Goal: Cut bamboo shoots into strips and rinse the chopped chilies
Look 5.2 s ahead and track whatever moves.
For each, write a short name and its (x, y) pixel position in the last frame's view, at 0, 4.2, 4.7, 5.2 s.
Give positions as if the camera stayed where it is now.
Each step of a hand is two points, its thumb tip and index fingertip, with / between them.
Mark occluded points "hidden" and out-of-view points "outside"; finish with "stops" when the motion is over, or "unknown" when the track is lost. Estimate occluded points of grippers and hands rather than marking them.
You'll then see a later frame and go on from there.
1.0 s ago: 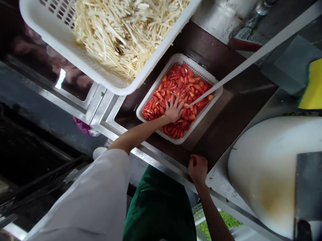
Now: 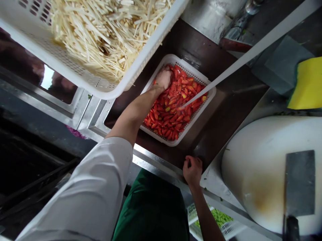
right hand: (188, 159)/(184, 158) (183, 96)/(181, 93) unknown

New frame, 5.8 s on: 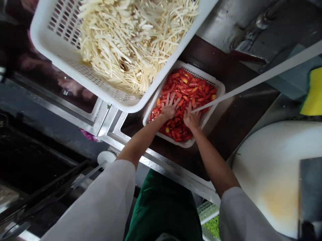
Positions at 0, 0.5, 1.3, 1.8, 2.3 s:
white basket of chopped red chilies: (184, 103) (184, 103) (184, 103) (184, 103) (180, 110)
left hand: (176, 107)/(180, 98) (178, 92)/(180, 82) (180, 106)/(182, 97) (182, 125)/(187, 116) (150, 116)/(150, 115)
right hand: (186, 112)/(191, 102) (193, 91)/(197, 86) (182, 111)/(186, 102) (238, 77)/(252, 63) (219, 103)/(219, 105)

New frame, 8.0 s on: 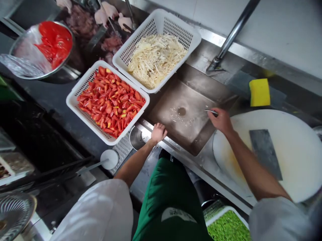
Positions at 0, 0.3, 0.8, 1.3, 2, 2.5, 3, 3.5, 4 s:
small metal drain stopper: (212, 112) (218, 117) (219, 115) (219, 116) stops
right hand: (206, 113)/(208, 114) (216, 118)/(216, 116) (217, 115)/(220, 114) (216, 116)/(219, 116) (216, 117)/(216, 119) stops

